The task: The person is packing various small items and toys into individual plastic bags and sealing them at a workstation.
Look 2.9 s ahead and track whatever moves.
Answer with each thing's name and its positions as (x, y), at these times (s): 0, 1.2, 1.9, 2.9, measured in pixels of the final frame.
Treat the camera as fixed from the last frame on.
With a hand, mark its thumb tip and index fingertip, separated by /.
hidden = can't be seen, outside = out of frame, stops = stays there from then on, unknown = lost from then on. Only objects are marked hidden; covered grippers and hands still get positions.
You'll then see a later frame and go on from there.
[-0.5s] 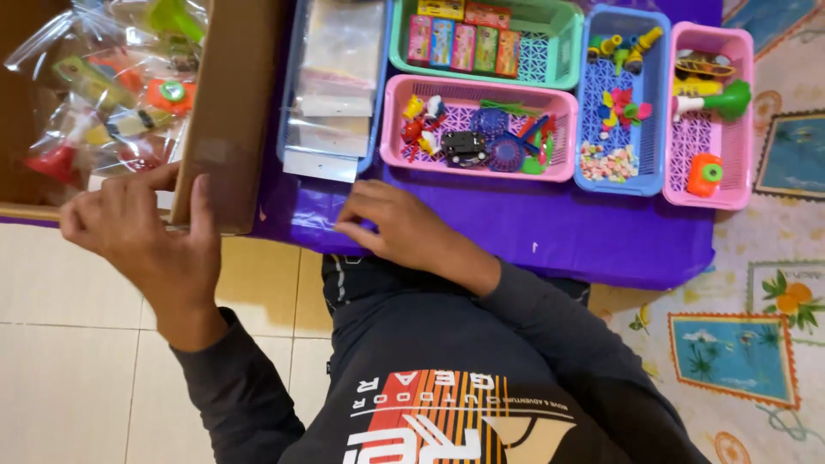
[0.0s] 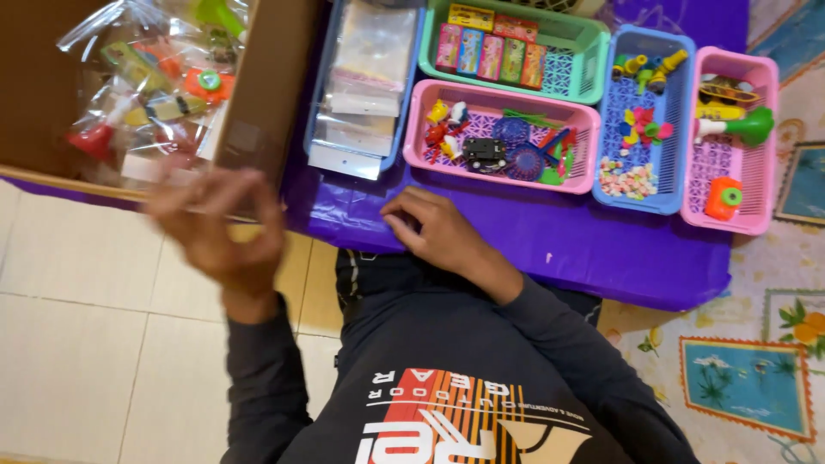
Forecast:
clear plastic bag with white header: (373, 62) (373, 62) (367, 70) (463, 222)
left hand: (263, 175)/(251, 167) (347, 115)/(350, 96) (348, 104)/(355, 99) (420, 225)/(423, 225)
right hand: (387, 217)/(384, 213) (376, 105)/(385, 108) (378, 114)/(382, 108) (514, 225)/(506, 222)

